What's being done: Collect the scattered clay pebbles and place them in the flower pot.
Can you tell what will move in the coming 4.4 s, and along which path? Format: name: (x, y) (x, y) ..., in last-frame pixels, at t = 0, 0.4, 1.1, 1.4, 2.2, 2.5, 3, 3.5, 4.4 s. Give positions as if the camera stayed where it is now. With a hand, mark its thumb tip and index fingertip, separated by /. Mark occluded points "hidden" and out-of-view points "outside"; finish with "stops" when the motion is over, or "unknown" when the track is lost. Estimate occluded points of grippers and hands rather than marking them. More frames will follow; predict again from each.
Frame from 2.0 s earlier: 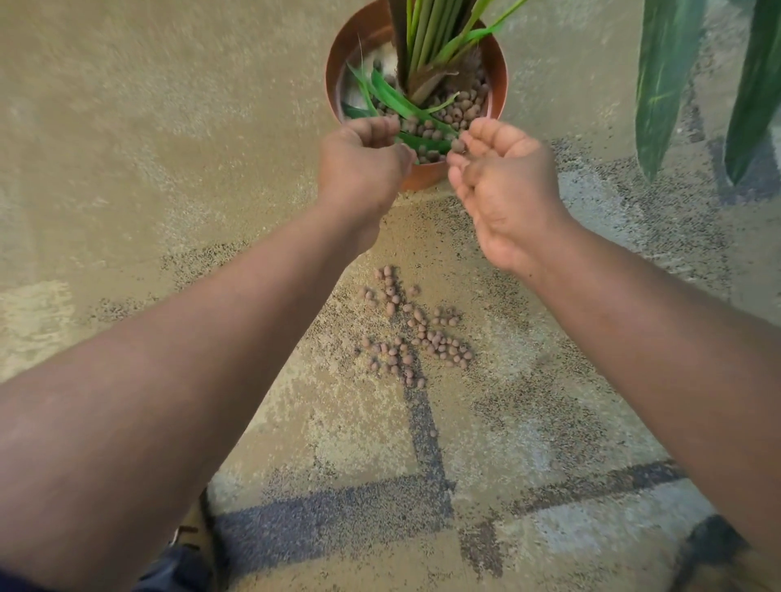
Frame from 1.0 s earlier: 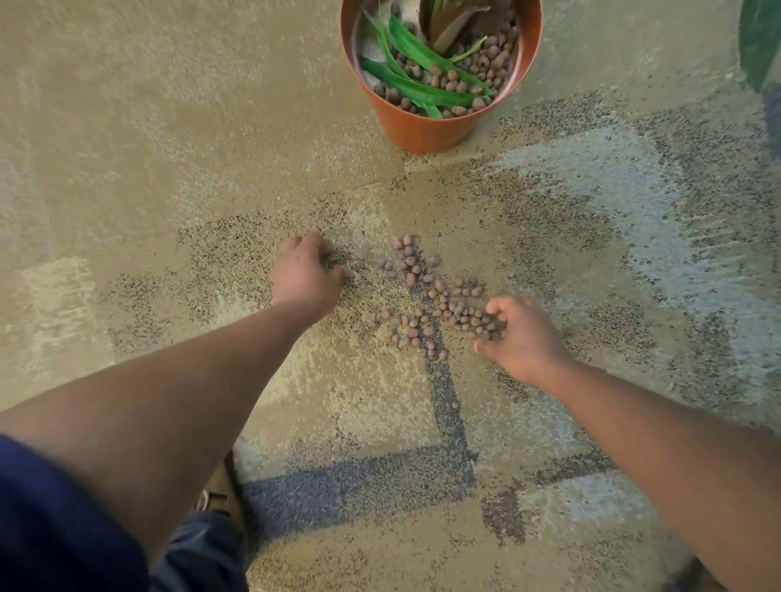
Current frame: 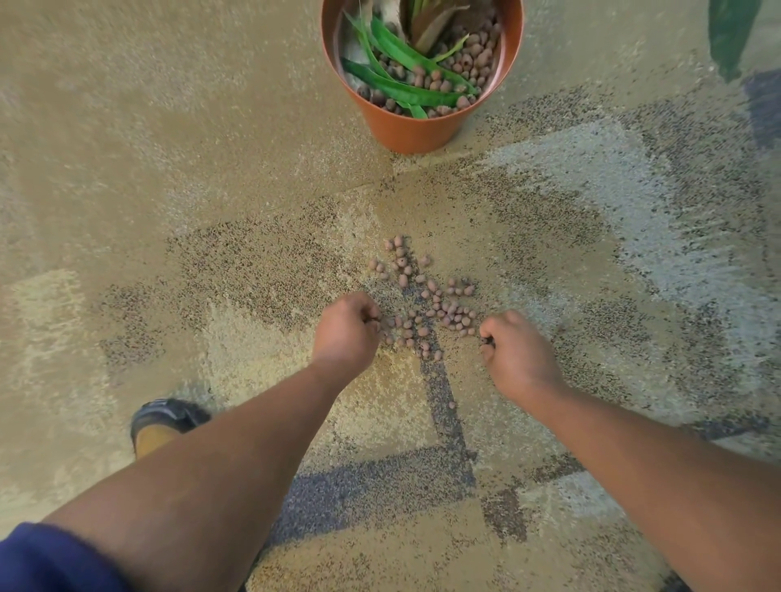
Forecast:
brown clay pebbles: (425, 308) (424, 305) (480, 234) (426, 74) (426, 302) (426, 302) (426, 302) (422, 308) (427, 316)
left hand: (360, 325)/(377, 327) (370, 318)/(381, 311) (381, 223)/(389, 208) (406, 94)/(407, 76) (382, 127)/(390, 105) (385, 236)/(395, 217) (404, 357)/(398, 311) (386, 341)/(399, 344) (387, 338)/(400, 335)
right hand: (487, 343)/(484, 339) (486, 334)/(487, 331) (454, 231)/(459, 219) (441, 88)/(449, 84) (448, 119)/(432, 55) (470, 218)/(458, 211) (467, 349)/(476, 308) (462, 332)/(461, 322) (467, 342)/(460, 337)

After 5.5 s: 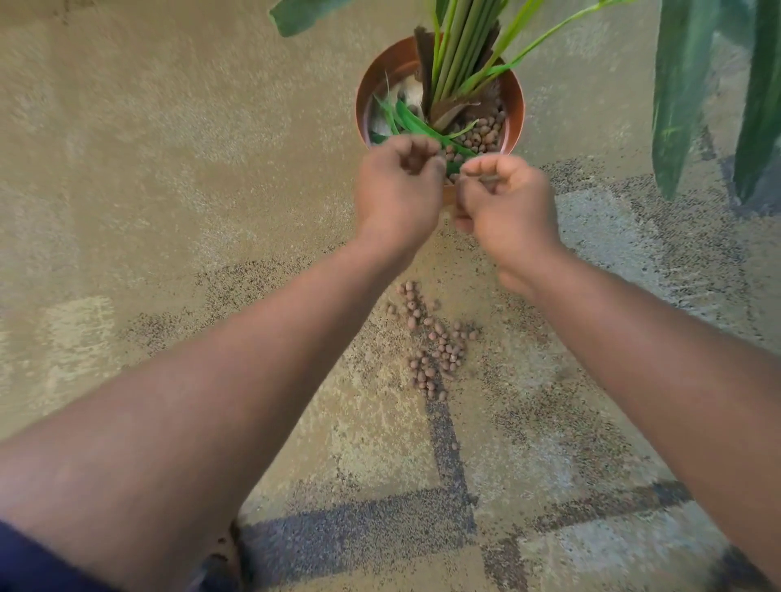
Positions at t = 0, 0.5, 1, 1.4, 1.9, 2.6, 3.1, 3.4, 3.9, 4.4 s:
brown clay pebbles: (454, 173) (431, 341) (431, 341) (430, 339) (432, 340) (484, 248) (452, 163) (435, 342) stops
left hand: (435, 161)/(440, 153) (406, 164)/(410, 149) (357, 335)/(382, 305) (389, 321)/(397, 311) (389, 324)/(402, 325) (433, 205)/(441, 197) (423, 177)/(427, 144) (391, 272)/(398, 248) (407, 304)/(433, 286) (400, 311)/(409, 309)
right hand: (459, 182)/(459, 171) (472, 201)/(467, 171) (480, 362)/(477, 327) (475, 342)/(460, 322) (472, 339)/(467, 333) (459, 242)/(462, 242) (474, 196)/(472, 167) (482, 271)/(473, 257) (461, 337)/(443, 313) (465, 344)/(450, 333)

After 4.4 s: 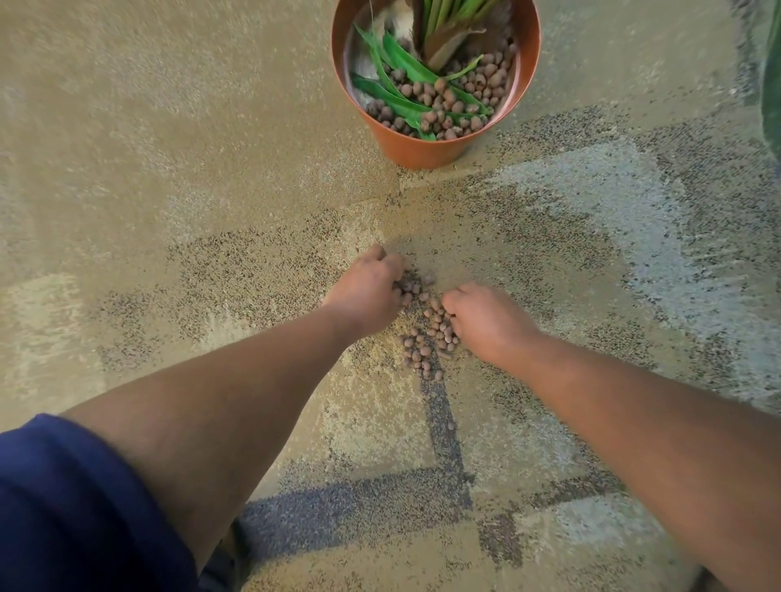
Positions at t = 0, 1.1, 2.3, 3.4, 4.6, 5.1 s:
brown clay pebbles: (428, 323) (436, 105) (433, 339) (445, 135) (425, 324) (426, 329)
left hand: (392, 287)/(402, 285) (393, 106)/(408, 78) (421, 359)/(426, 350) (435, 144)/(433, 129) (403, 318)/(416, 305) (399, 321)/(408, 323)
right hand: (463, 321)/(447, 309) (467, 137)/(474, 102) (453, 354)/(444, 342) (451, 153)/(460, 146) (431, 335)/(437, 311) (449, 341)/(448, 314)

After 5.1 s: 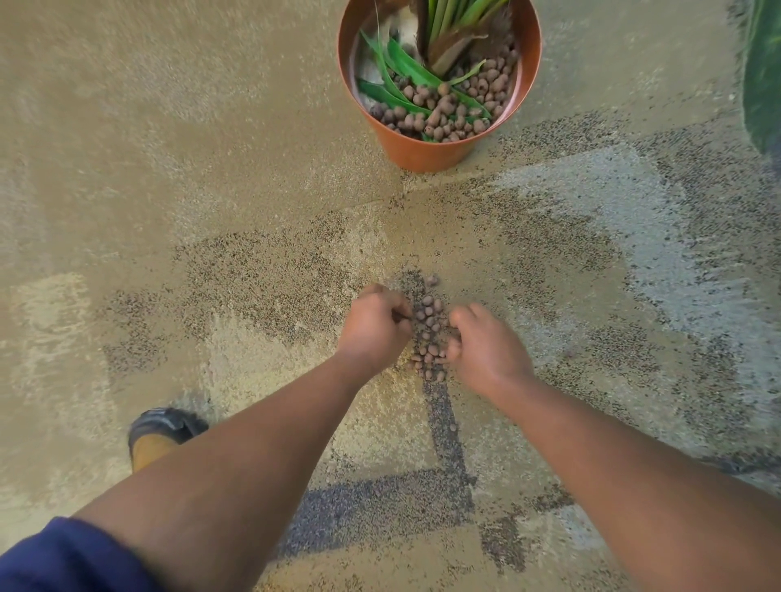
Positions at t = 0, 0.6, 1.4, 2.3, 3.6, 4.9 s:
brown clay pebbles: (428, 330) (440, 117) (433, 334) (438, 365) (456, 110) (436, 345)
left hand: (402, 321)/(411, 323) (431, 122)/(441, 106) (422, 361)/(435, 335) (420, 370)/(436, 374) (443, 78)/(451, 81) (437, 385)/(446, 382)
right hand: (451, 341)/(450, 314) (453, 137)/(468, 114) (463, 350)/(458, 320) (448, 368)/(447, 368) (482, 112)/(491, 89) (476, 421)/(464, 405)

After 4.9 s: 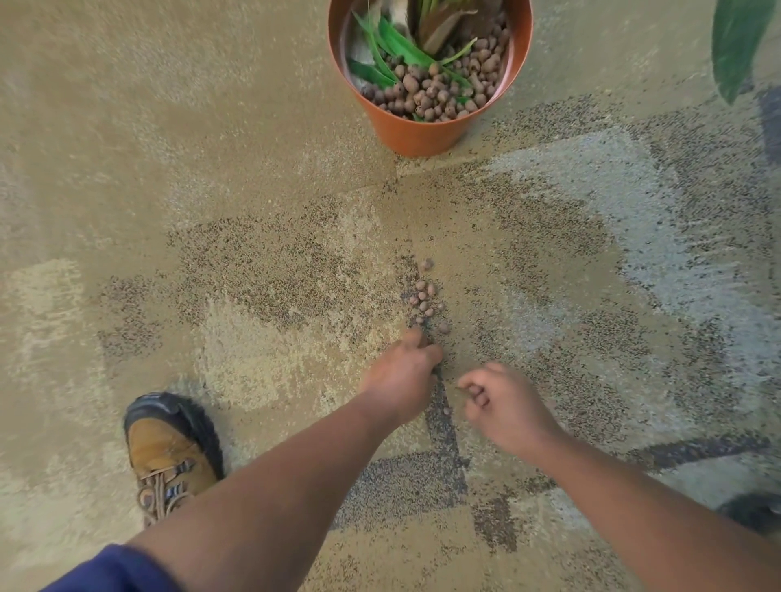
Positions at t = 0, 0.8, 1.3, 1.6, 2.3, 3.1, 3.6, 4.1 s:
brown clay pebbles: (430, 330) (439, 358) (430, 321) (433, 325) (427, 81) (430, 302) (436, 315) (436, 317)
left hand: (430, 368)/(439, 365) (415, 351)/(430, 358) (421, 326)/(427, 323) (416, 329)/(431, 333) (400, 67)/(406, 70) (422, 296)/(438, 267) (431, 309)/(442, 300) (419, 307)/(434, 308)
right hand: (469, 403)/(457, 388) (461, 368)/(453, 363) (438, 327)/(438, 331) (453, 331)/(446, 334) (448, 76)/(467, 51) (438, 333)/(440, 310) (441, 353)/(434, 345) (452, 338)/(445, 334)

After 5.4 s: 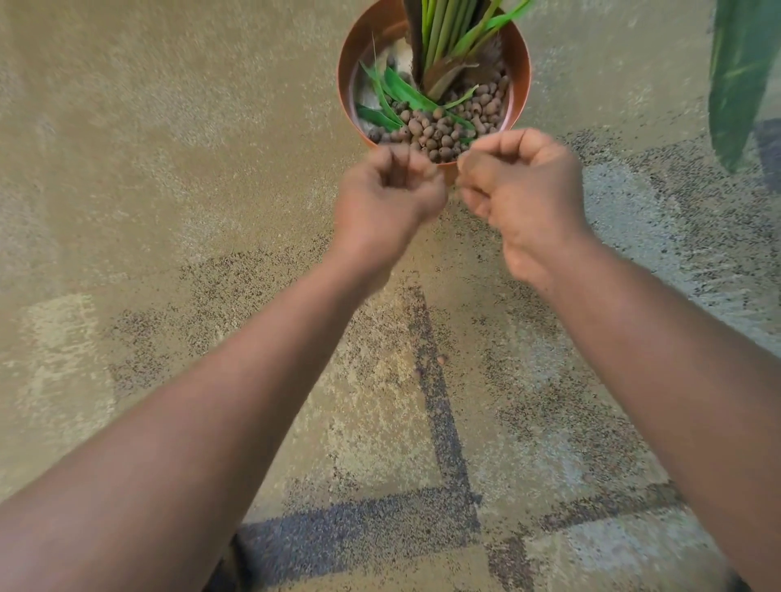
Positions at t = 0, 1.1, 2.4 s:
brown clay pebbles: (444, 153) (451, 341) (441, 133)
left hand: (439, 189)/(427, 173) (421, 365)/(426, 353) (417, 148)/(418, 110)
right hand: (464, 170)/(473, 153) (448, 357)/(437, 347) (463, 139)/(471, 117)

